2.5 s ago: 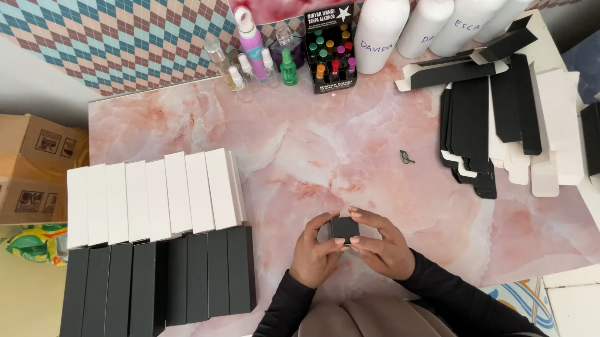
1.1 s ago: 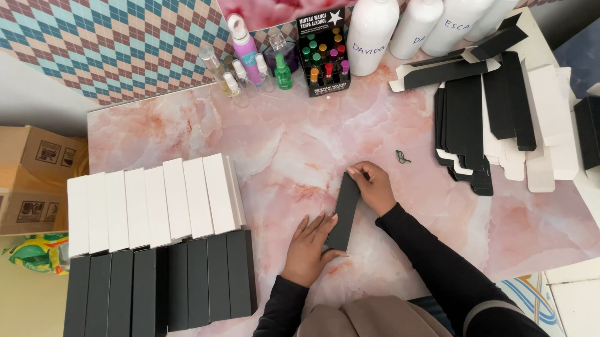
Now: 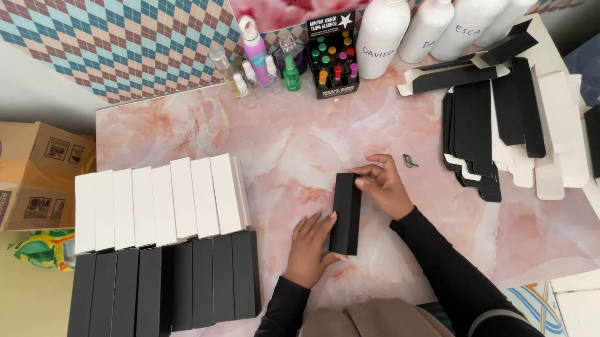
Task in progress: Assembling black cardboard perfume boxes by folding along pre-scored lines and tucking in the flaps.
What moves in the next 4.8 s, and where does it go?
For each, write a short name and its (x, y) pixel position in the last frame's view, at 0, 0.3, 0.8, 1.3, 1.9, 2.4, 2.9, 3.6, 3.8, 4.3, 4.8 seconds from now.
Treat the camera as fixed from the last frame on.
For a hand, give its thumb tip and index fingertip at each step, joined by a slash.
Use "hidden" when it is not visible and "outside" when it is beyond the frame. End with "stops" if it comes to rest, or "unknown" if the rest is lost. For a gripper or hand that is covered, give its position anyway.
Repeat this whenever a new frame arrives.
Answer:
left hand: (348, 258)/(335, 214) (350, 255)/(335, 216) (348, 255)/(341, 218) (353, 259)/(335, 217) (349, 256)/(334, 216) (352, 258)/(336, 216) (347, 257)/(336, 217) (350, 256)/(345, 220) (345, 258)/(336, 215) stops
right hand: (360, 181)/(366, 162) (339, 228)/(344, 168) (357, 167)/(361, 157) (341, 207)/(344, 169) (349, 205)/(353, 168) (347, 175)/(351, 168) (349, 208)/(355, 169) (364, 168)/(363, 166) (359, 192)/(366, 169) (349, 184)/(354, 174) (360, 196)/(362, 169)

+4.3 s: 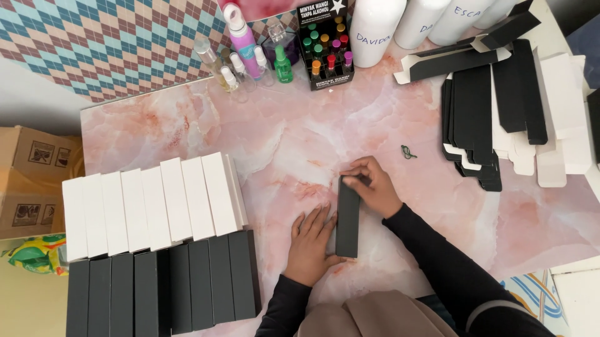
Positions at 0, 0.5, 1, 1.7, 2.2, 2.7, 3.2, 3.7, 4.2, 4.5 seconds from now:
closed black perfume box: (348, 216) (346, 214) (347, 216) (346, 215) (339, 213) (223, 273) (169, 298) (166, 295) stops
left hand: (353, 259)/(337, 213) (348, 258)/(336, 212) (352, 261)/(336, 212) (353, 259)/(334, 212) (338, 257)/(338, 239) (234, 316)/(236, 309) outside/(188, 329) (186, 332)/(182, 324) (243, 316)/(241, 312) (338, 270)/(324, 243)
right hand: (347, 179)/(351, 169) (358, 192)/(359, 164) (347, 179)/(350, 171) (361, 175)/(354, 172) (356, 181)/(349, 174) (236, 263)/(222, 241) (178, 284)/(161, 276) (178, 277)/(158, 273) (234, 279)/(221, 266) (319, 251)/(310, 235)

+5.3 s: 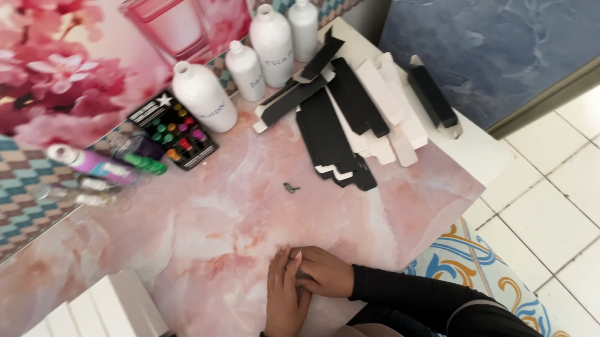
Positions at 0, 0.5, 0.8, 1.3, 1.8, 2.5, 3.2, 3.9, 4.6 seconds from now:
black carton with open flaps: (432, 96) (432, 96) (430, 98) (444, 84) (328, 208) (262, 252) (273, 246) (272, 247) (267, 245)
left hand: (306, 279)/(300, 253) (412, 169)/(421, 139) (457, 105)/(440, 100) (486, 91)/(460, 88) (343, 192)/(304, 167) (246, 254)/(233, 237) (253, 254)/(239, 237) (255, 253)/(239, 237) (255, 254)/(233, 239)
right hand: (293, 281)/(278, 260) (402, 157)/(401, 147) (448, 111)/(454, 98) (461, 105)/(463, 103) (356, 237)/(351, 225) (273, 286)/(262, 272) (243, 218)/(249, 216) (277, 255)/(284, 253) (264, 265)/(249, 262)

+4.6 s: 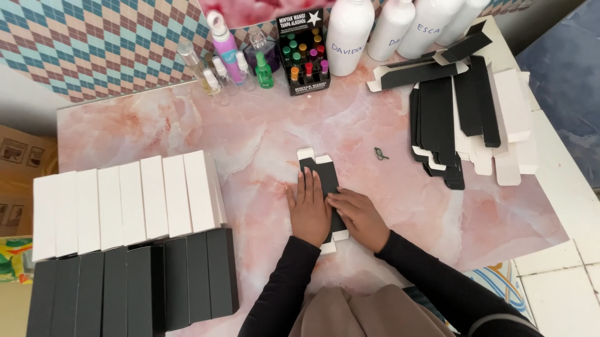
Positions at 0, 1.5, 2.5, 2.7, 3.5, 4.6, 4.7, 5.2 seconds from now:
left hand: (327, 197)/(316, 174) (332, 241)/(312, 192) (333, 240)/(312, 191) (332, 239)/(312, 191) (333, 242)/(305, 186) (327, 218)/(311, 188) (330, 225)/(310, 189) (333, 234)/(309, 190)
right hand: (338, 209)/(326, 200) (334, 238)/(326, 227) (331, 211)/(324, 206) (337, 230)/(329, 224) (308, 183)/(298, 166) (338, 274)/(336, 276) (334, 241)/(334, 242) (317, 175)/(322, 175)

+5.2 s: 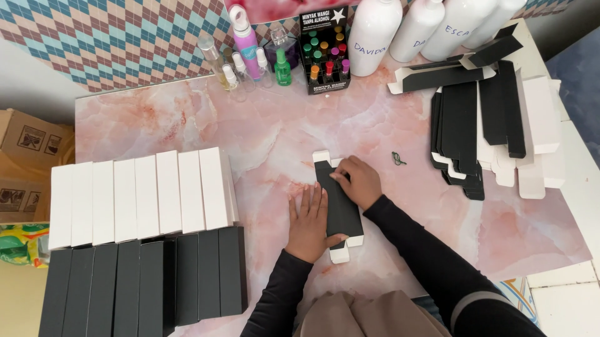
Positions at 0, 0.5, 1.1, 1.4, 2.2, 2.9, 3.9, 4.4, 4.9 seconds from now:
left hand: (347, 237)/(324, 190) (348, 236)/(324, 189) (348, 239)/(324, 189) (349, 239)/(326, 190) (334, 217)/(321, 185) (344, 224)/(325, 191) (351, 232)/(315, 186) (351, 230)/(334, 191) (347, 222)/(333, 198)
right hand: (333, 176)/(338, 176) (336, 173)/(343, 178) (346, 236)/(352, 236) (359, 219)/(363, 200) (340, 221)/(332, 207) (340, 173)/(326, 166) (331, 188)/(323, 172) (348, 256)/(339, 250) (343, 187)/(343, 183)

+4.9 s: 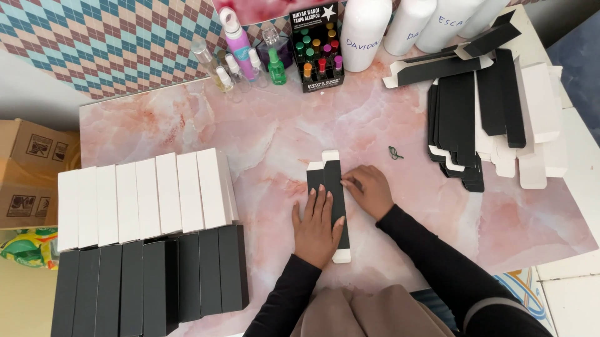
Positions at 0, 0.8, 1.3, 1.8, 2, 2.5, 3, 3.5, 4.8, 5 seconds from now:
left hand: (344, 218)/(330, 194) (336, 213)/(330, 191) (336, 214)/(331, 191) (329, 216)/(316, 188) (329, 217)/(314, 189) (319, 213)/(305, 186) (331, 218)/(317, 188) (334, 224)/(320, 192) (336, 226)/(312, 188) (326, 214)/(311, 188)
right hand: (340, 183)/(341, 180) (346, 202)/(350, 202) (350, 247)/(356, 249) (350, 224)/(349, 205) (342, 213)/(344, 186) (323, 212)/(320, 191) (326, 198)/(320, 193) (325, 167)/(332, 168) (318, 182)/(325, 184) (317, 173)/(323, 175)

